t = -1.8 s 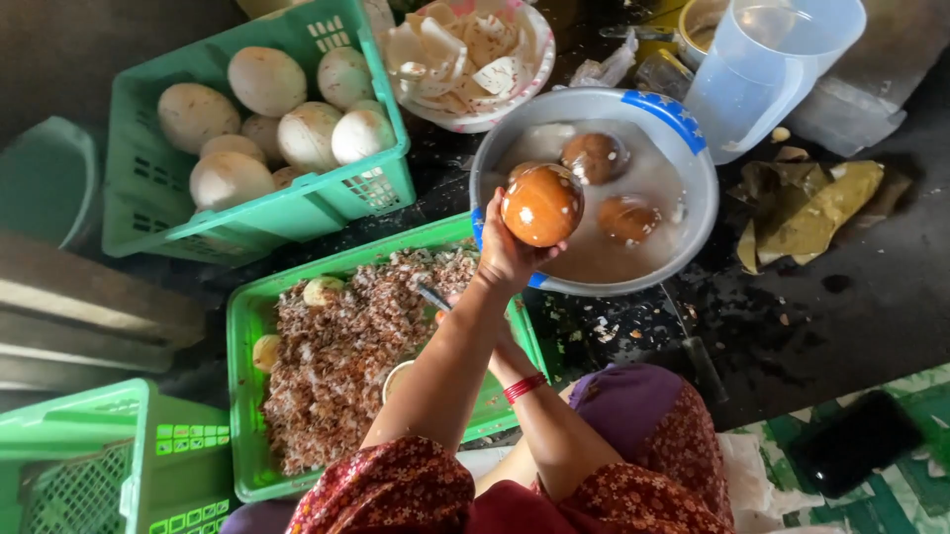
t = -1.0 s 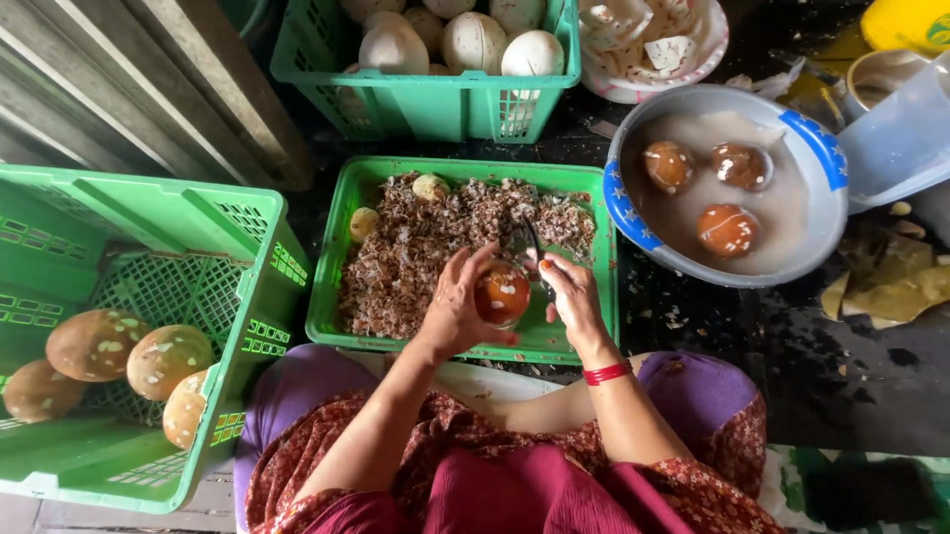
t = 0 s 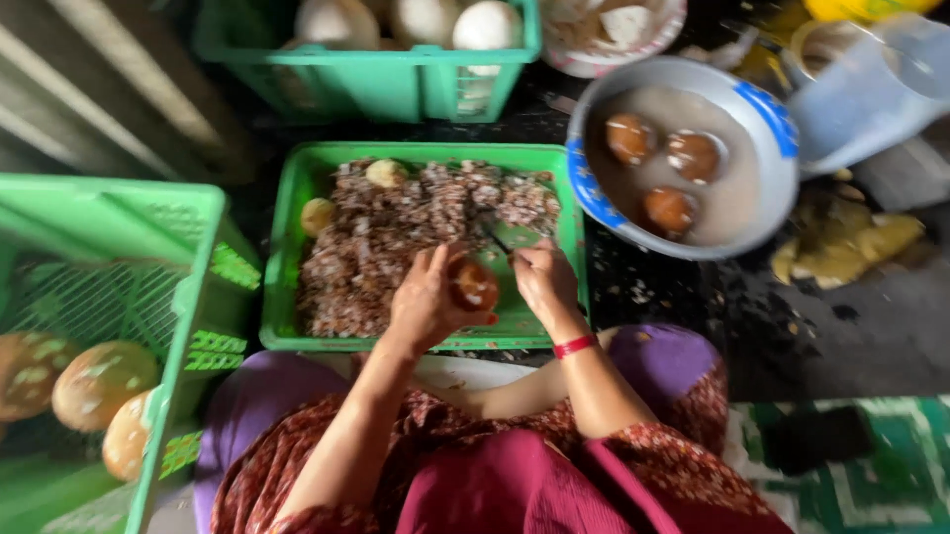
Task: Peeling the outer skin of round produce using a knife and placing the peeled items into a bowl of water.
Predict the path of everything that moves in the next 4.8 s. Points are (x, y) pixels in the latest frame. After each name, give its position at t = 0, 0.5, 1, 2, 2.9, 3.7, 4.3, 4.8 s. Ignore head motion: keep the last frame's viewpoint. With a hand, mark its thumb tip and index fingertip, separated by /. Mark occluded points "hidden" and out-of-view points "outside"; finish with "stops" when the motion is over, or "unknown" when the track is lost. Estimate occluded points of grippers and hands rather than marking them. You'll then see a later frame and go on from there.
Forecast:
brown-skinned coconut: (468, 286) (477, 278) (477, 245) (469, 273) stops
small dark metal peeler: (502, 246) (537, 292) stops
long dark-handled knife: hidden hidden hidden (498, 300) (495, 286) (493, 285) (501, 236) (490, 297)
left hand: (493, 326)/(463, 250) (477, 278)/(479, 262) (502, 282)/(458, 205) (495, 311)/(460, 240) (498, 311)/(463, 233) (501, 306)/(463, 230) (506, 303)/(463, 232) (497, 317)/(463, 236)
right hand: (518, 251)/(513, 252) (703, 318)/(708, 313) (725, 373)/(739, 365) (473, 304)/(495, 250) (476, 286)/(495, 242) (473, 281)/(500, 244) (486, 239)/(504, 241) (476, 299)/(494, 249)

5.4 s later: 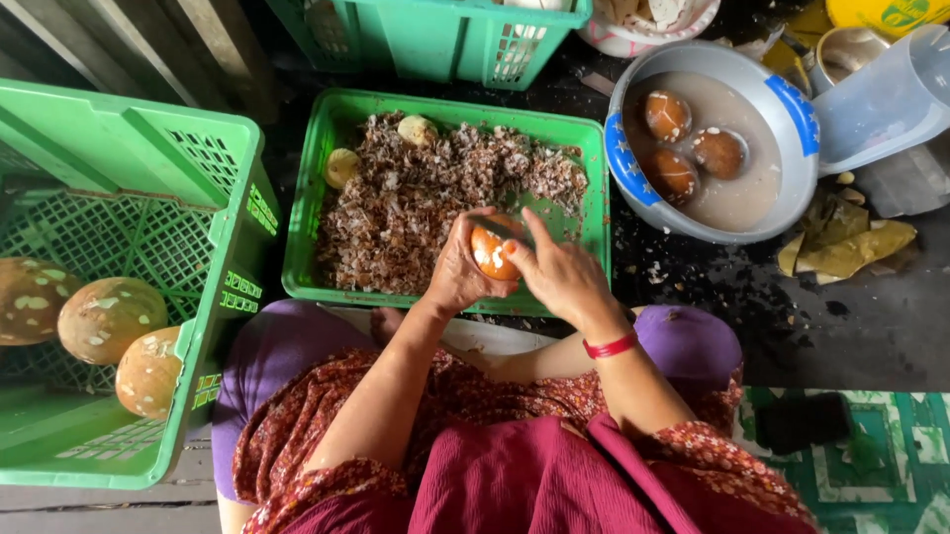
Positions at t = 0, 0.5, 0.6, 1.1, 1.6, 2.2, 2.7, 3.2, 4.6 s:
small dark metal peeler: hidden hidden (552, 268) (552, 268) (528, 246) (502, 222) (513, 190) (518, 198) (519, 185)
long dark-handled knife: (515, 237) (530, 218) (583, 217) (642, 255) (695, 290) (695, 290) hidden hidden hidden
left hand: (527, 292)/(498, 209) (523, 292)/(490, 215) (521, 290)/(483, 212) (530, 291)/(481, 219) (518, 292)/(473, 223) (514, 274)/(489, 208) (521, 272)/(492, 214) (506, 260)/(490, 218) (518, 272)/(500, 215)
right hand: (509, 235)/(524, 217) (529, 222)/(538, 216) (582, 224)/(589, 228) (641, 260)/(641, 250) (535, 269)/(525, 239) (509, 237)/(507, 237) (513, 221)/(511, 222) (506, 222)/(515, 228) (508, 210)/(507, 216)

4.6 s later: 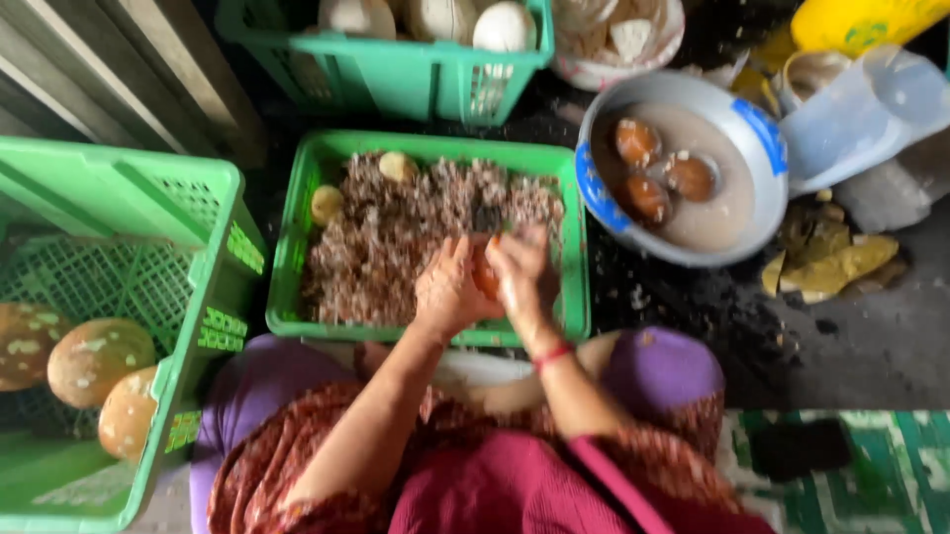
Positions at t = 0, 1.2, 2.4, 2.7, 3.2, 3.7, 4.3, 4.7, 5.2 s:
small dark metal peeler: (488, 225) (456, 241) (496, 228) (487, 222) (506, 235) (506, 218) (497, 224) (505, 229) (487, 236)
right hand: (487, 248)/(487, 253) (478, 265)/(481, 263) (484, 254)/(482, 247) (481, 252)/(482, 248) (501, 239)/(499, 243) (500, 249)/(493, 240) (486, 255)/(484, 242) (497, 257)/(494, 262) (482, 265)/(482, 254)

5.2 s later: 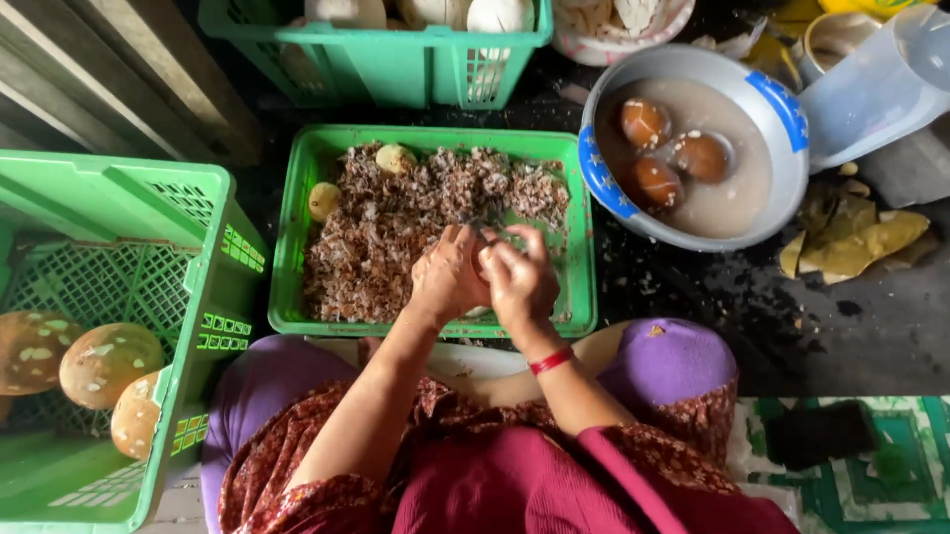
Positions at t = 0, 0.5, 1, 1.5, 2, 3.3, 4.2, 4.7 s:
brown-skinned coconut: (478, 267) (488, 270) (493, 281) (481, 289) (485, 276) (489, 280) (472, 272) (489, 271)
small dark metal peeler: (481, 231) (492, 223) (504, 229) (474, 249) (514, 232) (498, 230) (461, 255) (497, 237)
left hand: (496, 295)/(480, 233) (497, 308)/(490, 246) (507, 305)/(490, 251) (503, 298)/(474, 233) (505, 315)/(494, 240) (510, 308)/(480, 243) (500, 287)/(472, 236) (506, 301)/(482, 236)
right hand: (482, 259)/(482, 248) (499, 242)/(496, 249) (500, 250)/(495, 254) (487, 251)/(484, 248) (506, 251)/(504, 269) (499, 244)/(498, 250) (485, 258)/(486, 260) (502, 234)/(498, 235)

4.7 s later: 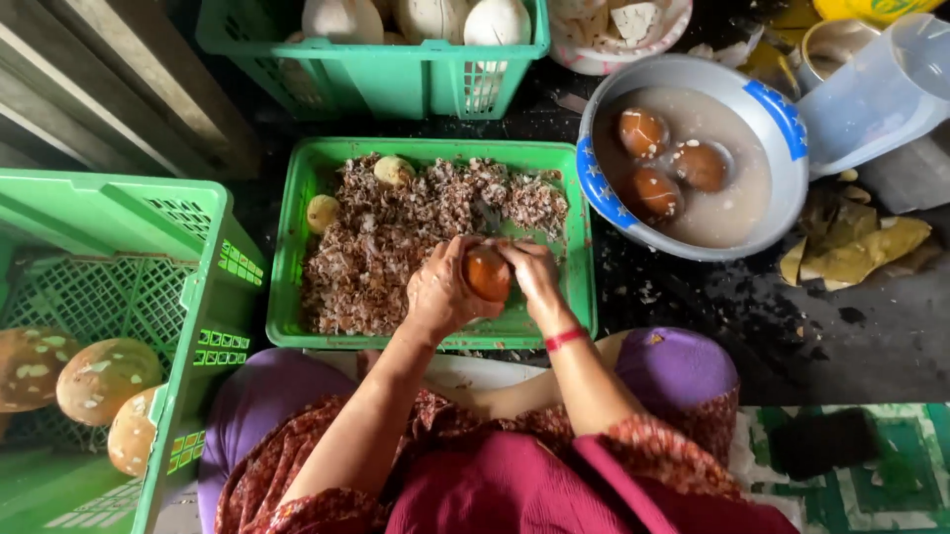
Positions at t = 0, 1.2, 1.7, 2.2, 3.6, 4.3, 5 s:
brown-skinned coconut: (484, 274) (475, 281) (477, 272) (478, 278) (477, 267) (461, 263) (473, 274)
small dark metal peeler: (491, 240) (469, 254) (485, 239) (493, 242) (491, 230) (434, 230) (487, 231)
left hand: (502, 304)/(477, 239) (501, 295)/(474, 241) (497, 287)/(476, 239) (487, 287)/(480, 247) (499, 302)/(475, 244) (488, 291)/(468, 237) (496, 299)/(480, 248)
right hand: (496, 237)/(493, 237) (492, 255)/(483, 254) (477, 260)/(478, 255) (479, 265)/(475, 246) (476, 259)/(473, 250) (462, 256)/(459, 241) (479, 253)/(475, 245)

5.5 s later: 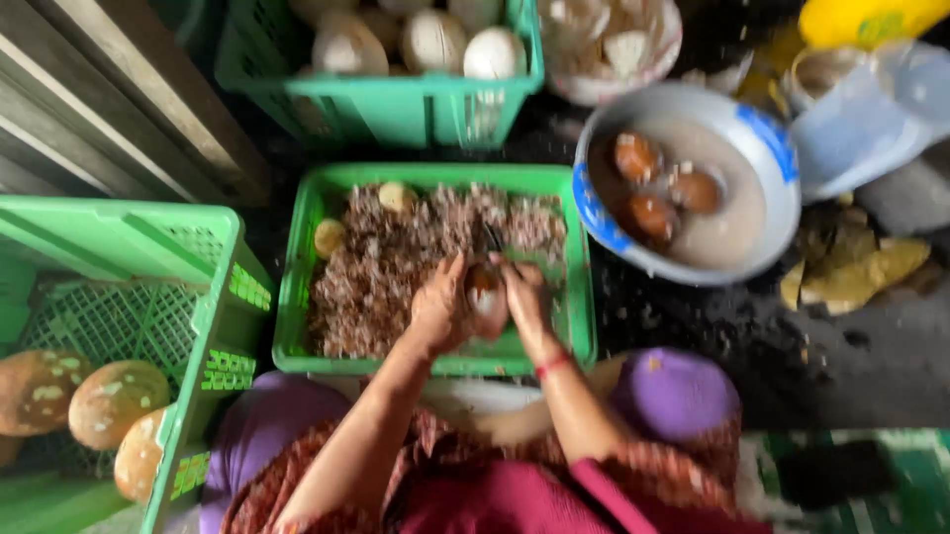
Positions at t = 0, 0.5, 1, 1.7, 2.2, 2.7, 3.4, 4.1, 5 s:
small dark metal peeler: (493, 245) (498, 238) (495, 242) (492, 241) (491, 255) (496, 258) (490, 250) (491, 248) (476, 274)
left hand: (498, 327)/(481, 267) (504, 307)/(483, 268) (501, 335)/(463, 268) (505, 317)/(483, 268) (500, 321)/(477, 268) (502, 338)/(478, 267) (502, 312)/(487, 271) (509, 322)/(481, 267) (503, 316)/(477, 267)
right hand: (495, 264)/(492, 283) (503, 258)/(498, 271) (499, 259)/(489, 256) (488, 267)/(489, 268) (487, 265)/(486, 282) (503, 271)/(498, 285) (484, 280)/(481, 272) (493, 267)/(496, 265) (479, 293)/(475, 279)

